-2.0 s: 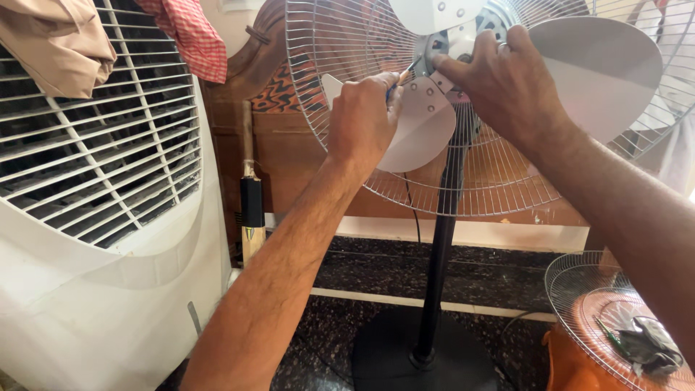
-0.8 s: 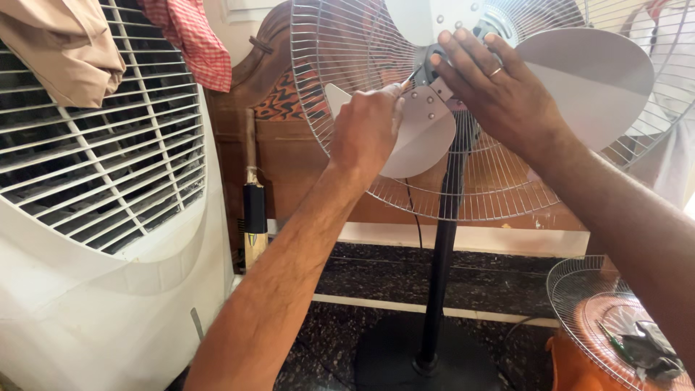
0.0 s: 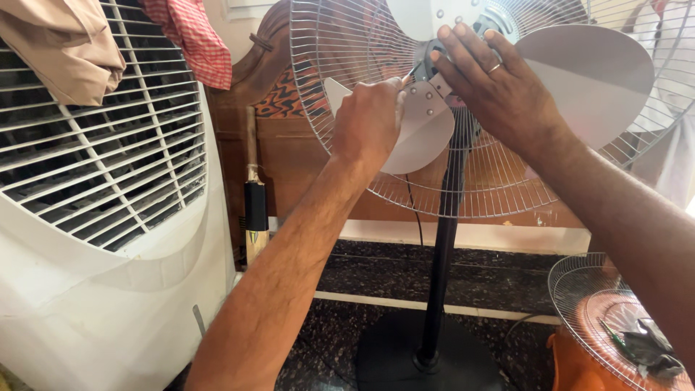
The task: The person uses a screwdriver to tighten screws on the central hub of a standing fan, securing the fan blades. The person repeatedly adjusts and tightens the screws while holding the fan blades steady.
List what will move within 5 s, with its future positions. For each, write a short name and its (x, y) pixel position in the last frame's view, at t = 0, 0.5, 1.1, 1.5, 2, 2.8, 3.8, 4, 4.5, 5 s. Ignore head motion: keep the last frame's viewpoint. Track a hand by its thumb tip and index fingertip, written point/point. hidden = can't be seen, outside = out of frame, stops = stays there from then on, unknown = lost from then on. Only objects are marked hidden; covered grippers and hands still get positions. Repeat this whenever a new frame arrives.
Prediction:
blue and orange screwdriver: (402, 83) (403, 83) (401, 83) (397, 82) (400, 83) (404, 79) (356, 91) (365, 91) (399, 77) (449, 53)
left hand: (404, 94)/(400, 90) (399, 95)/(397, 94) (405, 87)/(403, 78) (403, 86)/(400, 79) (402, 90)/(401, 80) (397, 92)/(396, 92) (353, 97)/(350, 86) (362, 98)/(361, 83) (396, 85)/(392, 69) (443, 71)/(447, 57)
right hand: (462, 90)/(437, 49) (459, 95)/(437, 49) (451, 96)/(437, 46) (448, 101)/(438, 49) (448, 99)/(438, 47) (449, 100)/(437, 48) (467, 94)/(443, 51) (467, 95)/(452, 50) (510, 54)/(512, 16) (500, 64)/(502, 23)

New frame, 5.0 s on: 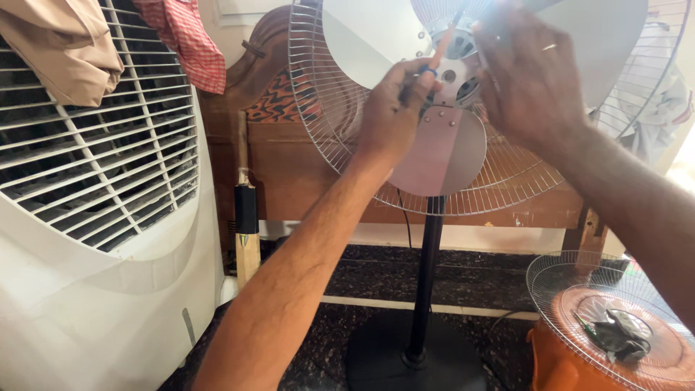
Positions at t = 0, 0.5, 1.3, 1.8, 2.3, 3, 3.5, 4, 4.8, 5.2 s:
blue and orange screwdriver: (435, 61) (431, 66) (475, 35) (507, 12) (497, 19) (493, 19) (491, 20) (488, 16) (482, 19) (480, 25)
three-blade fan propeller: (450, 76) (446, 77) (455, 75) (460, 73) stops
left hand: (430, 77)/(433, 65) (437, 83)/(431, 84) (454, 75)/(462, 76) (463, 71)/(463, 76) (466, 70)/(468, 73) (468, 69)/(470, 72) (468, 70)/(472, 71) stops
right hand: (481, 71)/(483, 34) (460, 85)/(453, 53) (564, 26)/(566, 11) (527, 35)/(522, 21) (525, 36)/(508, 24) (521, 39)/(512, 29) (528, 41)/(523, 38) (524, 38)/(523, 40) (521, 35)/(525, 42) (520, 41)/(522, 49)

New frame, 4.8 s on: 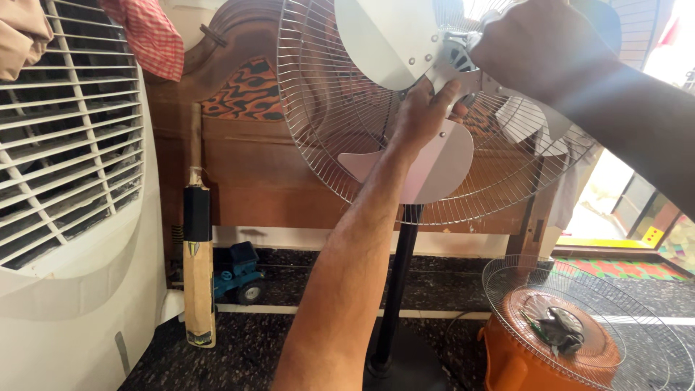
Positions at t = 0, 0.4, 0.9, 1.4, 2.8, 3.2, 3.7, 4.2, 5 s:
blue and orange screwdriver: (476, 35) (473, 40) (466, 41) (470, 36) (504, 27) (526, 120) (541, 117) (520, 98) (510, 97)
left hand: (456, 80)/(457, 82) (456, 82)/(457, 81) (456, 81)/(454, 83) (455, 82)/(454, 85) (451, 82)/(452, 88) (445, 80)/(448, 88) stops
right hand: (512, 54)/(514, 62) (511, 60)/(511, 68) (496, 62)/(496, 61) (495, 57)/(499, 56) (521, 54)/(510, 35) (539, 153)/(537, 125) (548, 128)/(551, 119) (522, 111)/(532, 106) (523, 117)/(519, 109)

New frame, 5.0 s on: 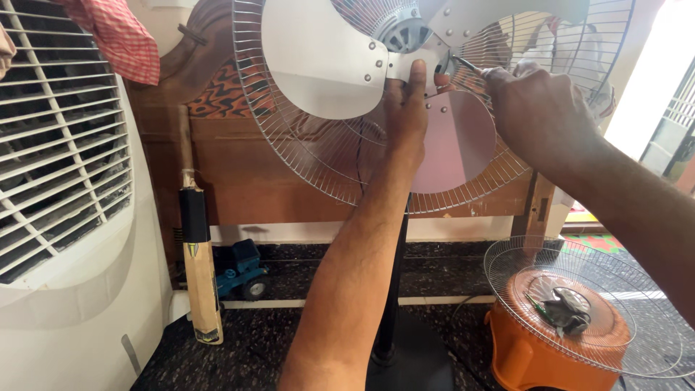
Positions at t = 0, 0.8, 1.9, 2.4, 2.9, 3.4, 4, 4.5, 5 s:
blue and orange screwdriver: (486, 74) (490, 64) (487, 72) (485, 74) (489, 73) (500, 69) (505, 77) (499, 95) (510, 87)
left hand: (418, 64)/(424, 62) (421, 62)/(428, 62) (420, 61)/(429, 60) (423, 62)/(430, 60) (425, 62)/(431, 58) (413, 152)/(401, 130) (433, 90)/(453, 48) (413, 79)/(439, 65) (416, 74)/(438, 65)
right hand: (501, 95)/(498, 86) (518, 92)/(514, 82) (507, 99)/(499, 80) (504, 98)/(492, 77) (504, 96)/(498, 78) (526, 93)/(496, 63) (533, 107)/(498, 66) (536, 127)/(491, 82) (551, 123)/(507, 73)

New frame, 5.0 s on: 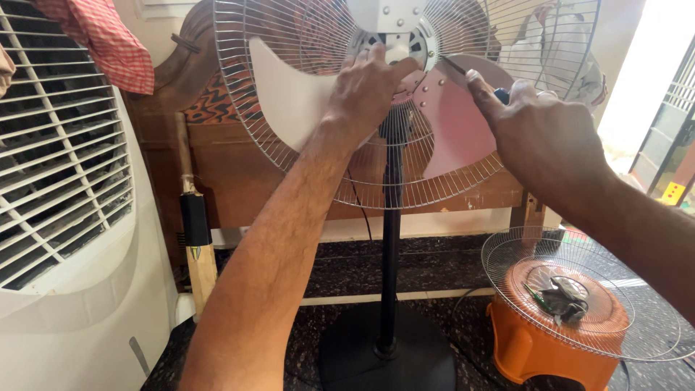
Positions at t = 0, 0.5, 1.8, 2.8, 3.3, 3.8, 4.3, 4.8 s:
blue and orange screwdriver: (480, 83) (437, 135) (414, 117) (411, 122) stops
three-blade fan propeller: (395, 59) (394, 64) (408, 59) stops
left hand: (394, 74)/(415, 64) (405, 87)/(418, 63) (416, 80)/(430, 54) stops
right hand: (521, 115)/(475, 69) (458, 166)/(437, 127) (422, 148)/(426, 125) (422, 154)/(420, 127) (424, 154)/(421, 132) (422, 153)/(417, 120) (421, 150)/(413, 115) (419, 144)/(418, 120)

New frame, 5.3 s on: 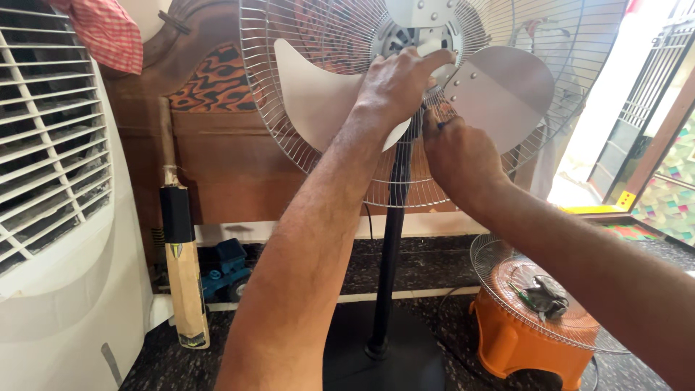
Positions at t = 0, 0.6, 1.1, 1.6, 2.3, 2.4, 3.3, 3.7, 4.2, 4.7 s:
blue and orange screwdriver: (434, 119) (435, 119) (434, 119) (436, 121) (440, 137) (440, 144) (443, 159) (439, 175) (450, 185) (480, 163)
left hand: (433, 80)/(452, 55) (431, 78)/(450, 55) (430, 75)/(450, 55) (428, 79)/(447, 57) (425, 78)/(446, 58) (426, 81)/(446, 56) (424, 87)/(444, 59) (413, 85)/(446, 57) (430, 136)/(461, 95) (437, 165)/(463, 127)
right hand: (438, 138)/(438, 119) (440, 140)/(437, 112) (440, 142)/(433, 109) (446, 142)/(435, 107) (455, 164)/(436, 126) (458, 167)/(434, 131) (461, 175)/(435, 149) (463, 187)/(434, 160) (467, 203)/(441, 173) (494, 188)/(488, 150)

